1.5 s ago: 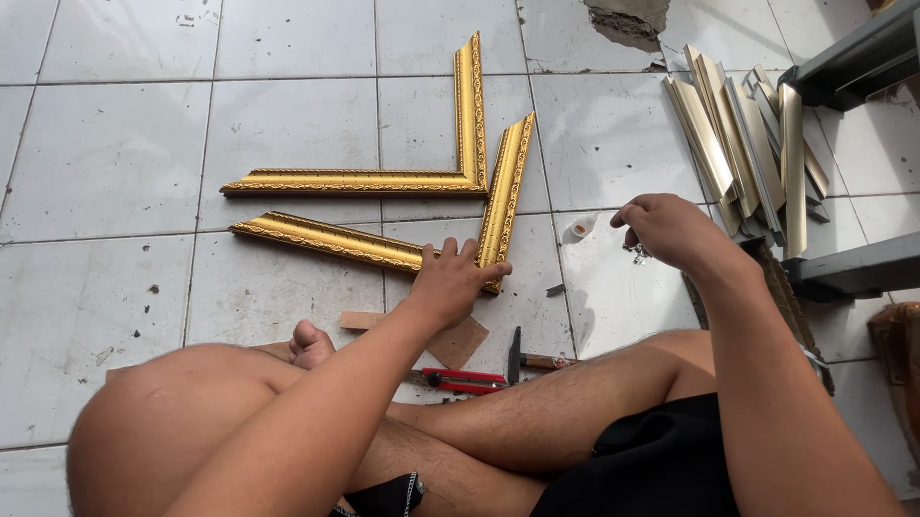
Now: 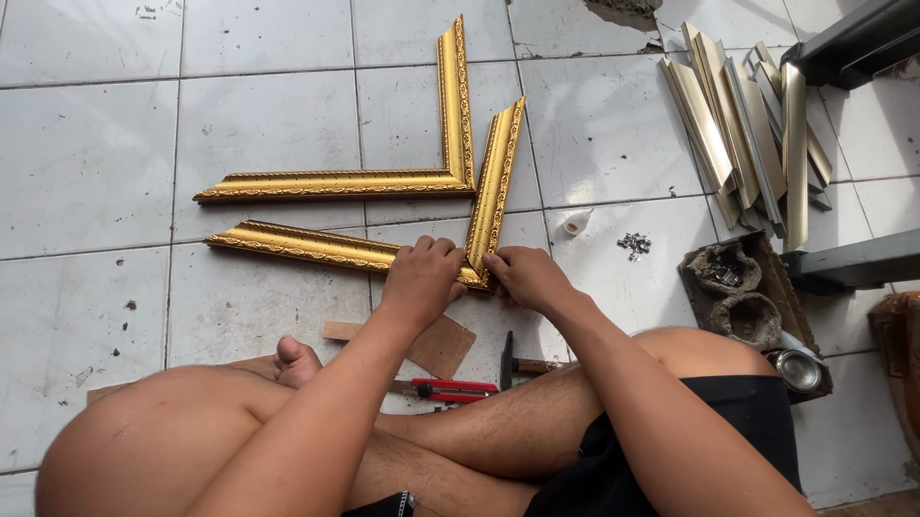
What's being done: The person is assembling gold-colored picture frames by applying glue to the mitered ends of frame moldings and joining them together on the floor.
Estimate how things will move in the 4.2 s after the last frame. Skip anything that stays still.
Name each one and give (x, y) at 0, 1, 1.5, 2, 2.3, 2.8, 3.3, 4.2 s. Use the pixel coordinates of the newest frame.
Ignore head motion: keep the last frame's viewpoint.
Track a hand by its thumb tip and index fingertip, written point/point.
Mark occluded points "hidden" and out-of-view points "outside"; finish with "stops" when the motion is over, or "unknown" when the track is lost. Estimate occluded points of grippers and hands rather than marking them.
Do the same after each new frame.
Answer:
small white glue bottle: (575, 224) (575, 224) (575, 224) (575, 224) (575, 224) (575, 224) (581, 216) (513, 294)
left hand: (456, 287)/(456, 255) (459, 286)/(459, 257) (458, 284)/(460, 255) (463, 282)/(481, 247) (461, 271)/(490, 256) stops
right hand: (490, 256)/(496, 281) (492, 257)/(497, 294) (491, 259)/(497, 296) (491, 260)/(496, 299) (498, 292)/(493, 309) (606, 220)/(604, 225) (567, 227)/(593, 196) (508, 309)/(516, 302)

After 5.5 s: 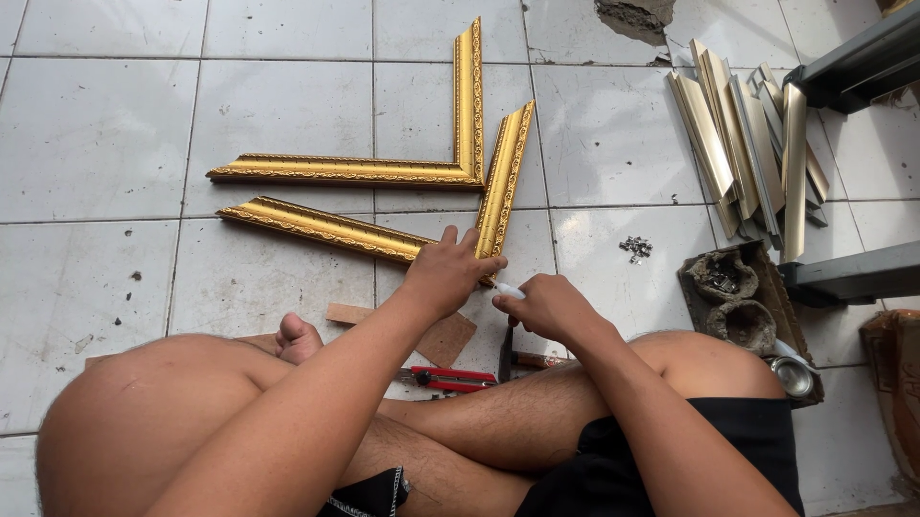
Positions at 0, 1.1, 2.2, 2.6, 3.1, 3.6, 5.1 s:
small white glue bottle: (515, 293) (553, 283) (580, 239) stops
left hand: (473, 281)/(498, 260) (473, 280)/(498, 259) (475, 280)/(494, 261) (476, 276)/(495, 264) (476, 267)/(491, 266) (455, 287)/(472, 230) (450, 277)/(459, 243)
right hand: (498, 299)/(517, 327) (542, 290)/(552, 299) (556, 296)/(554, 271) (514, 321)/(497, 282) (504, 318)/(497, 279) (535, 252)/(542, 303) (529, 244)/(516, 260)

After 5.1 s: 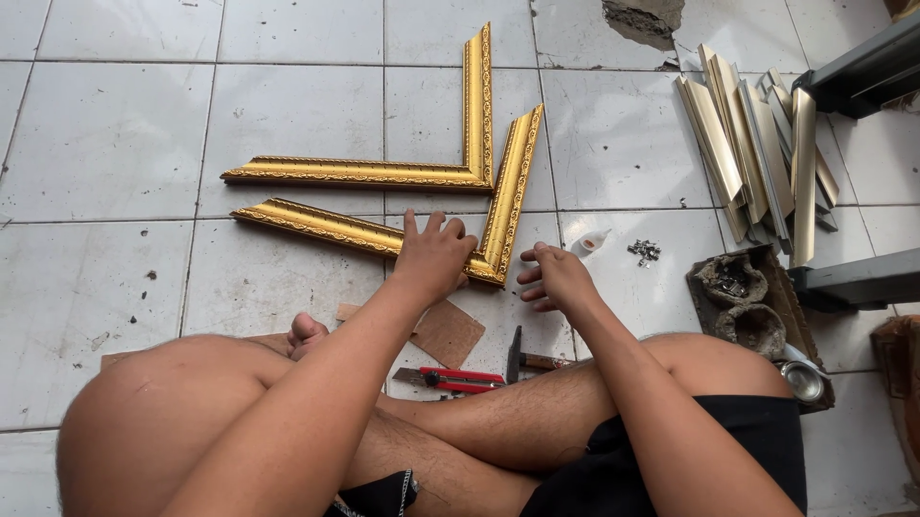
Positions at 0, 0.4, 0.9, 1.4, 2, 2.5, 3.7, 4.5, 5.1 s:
gold L-shaped frame half: (490, 269) (500, 261) (492, 261) (504, 253) (484, 243) (490, 245) (491, 246) (460, 241) (473, 255)
small white glue bottle: (589, 243) (589, 243) (589, 243) (589, 243) (589, 243) (589, 243) (589, 243) (589, 243) (547, 244)
left hand: (459, 279)/(468, 245) (476, 275)/(477, 234) (443, 244)/(417, 268) (468, 227)/(418, 223) (461, 196)/(434, 160) (475, 203)/(446, 156) (499, 270)/(477, 163) (469, 268)/(462, 205) (461, 281)/(481, 230)
right hand: (539, 247)/(525, 262) (514, 244)/(511, 254) (503, 238)/(500, 255) (513, 249)/(514, 245) (508, 257)/(503, 217) (520, 243)/(515, 219) (506, 241)/(505, 219) (621, 245)/(622, 217) (531, 245)/(528, 236)

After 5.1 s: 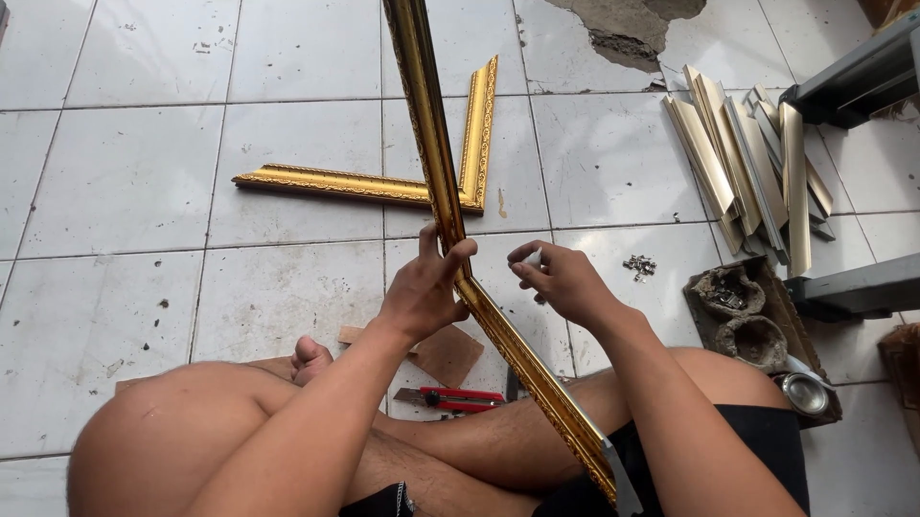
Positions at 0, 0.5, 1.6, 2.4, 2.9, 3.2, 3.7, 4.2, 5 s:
small white glue bottle: (535, 267) (519, 288) (513, 290) (511, 289) (583, 239) (571, 257) (566, 266) stops
right hand: (520, 268)/(517, 259) (504, 303)/(508, 293) (494, 300)/(506, 305) (492, 300)/(506, 307) (572, 244)/(574, 234) (569, 272)/(569, 252) (567, 235)/(575, 235) (503, 288)/(491, 280) (501, 294)/(495, 277)

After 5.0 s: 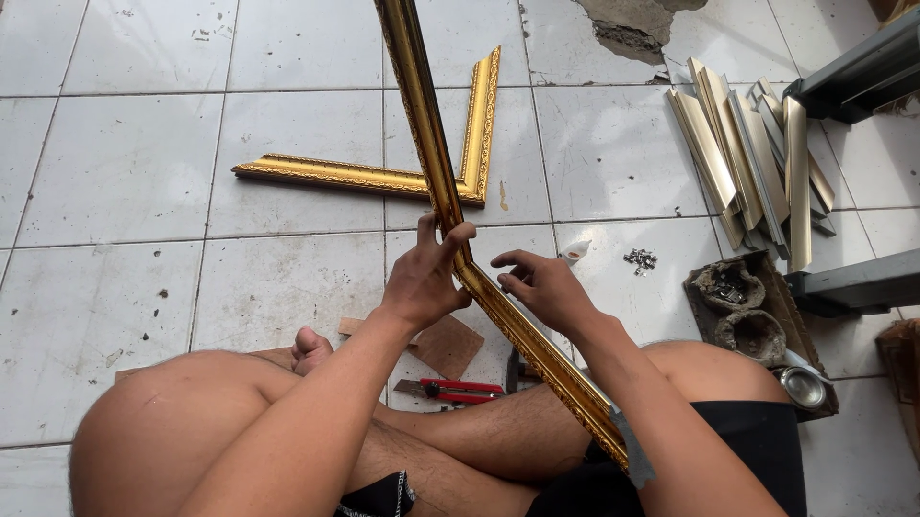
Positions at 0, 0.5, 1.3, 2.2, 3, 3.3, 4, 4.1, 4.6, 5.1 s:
gold L-shaped frame half: (464, 267) (467, 269) (461, 269) (542, 225) (485, 257) (471, 268) stops
small white glue bottle: (574, 254) (574, 254) (574, 254) hidden hidden (580, 255) (501, 280) stops
left hand: (456, 289)/(470, 236) (455, 292)/(472, 238) (460, 288)/(459, 225) (478, 247)/(485, 240) (451, 220)/(435, 210) (428, 228)/(388, 224) (424, 235)/(376, 232) (426, 235)/(378, 232) (428, 236)/(386, 236) (430, 236)/(384, 237)
right hand: (506, 283)/(500, 267) (503, 286)/(497, 266) (489, 304)/(491, 274) (570, 221)/(590, 202) (568, 245)/(590, 199) (569, 267)/(594, 243) (488, 290)/(496, 282) (485, 290)/(493, 281) stops

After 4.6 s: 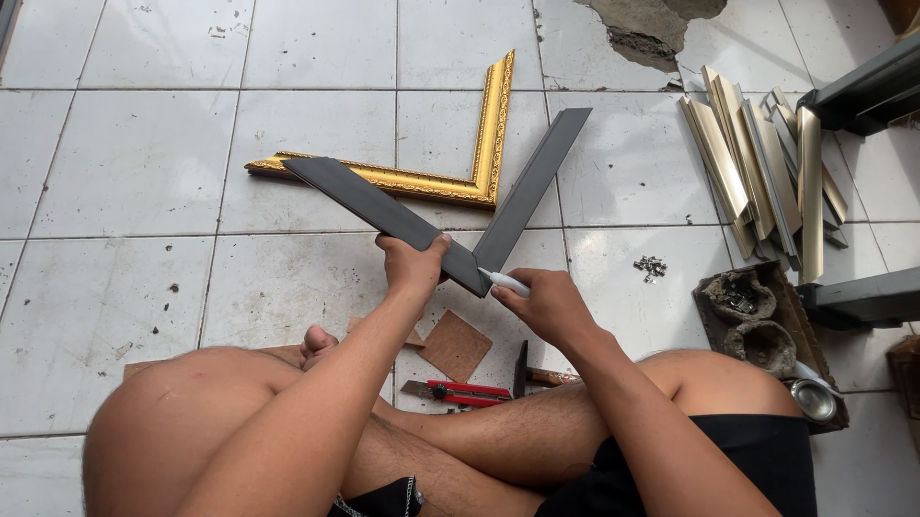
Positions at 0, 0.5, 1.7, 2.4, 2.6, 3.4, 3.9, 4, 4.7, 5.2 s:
gold L-shaped frame half: (476, 274) (479, 274) (476, 275) (479, 272) (479, 273) (479, 272) (482, 269) (481, 269) (483, 267) (498, 276)
small white glue bottle: (510, 284) (510, 280) (510, 288) (514, 293) (515, 293) (517, 298) (541, 276) (575, 251) (594, 262) (594, 262)
right hand: (499, 293)/(505, 285) (496, 288)/(501, 281) (499, 295)/(506, 294) (501, 302)/(510, 305) (501, 302)/(511, 305) (502, 307)/(515, 311) (525, 277)/(530, 287) (559, 249)/(552, 255) (608, 270)/(639, 250) (498, 269)/(527, 272)

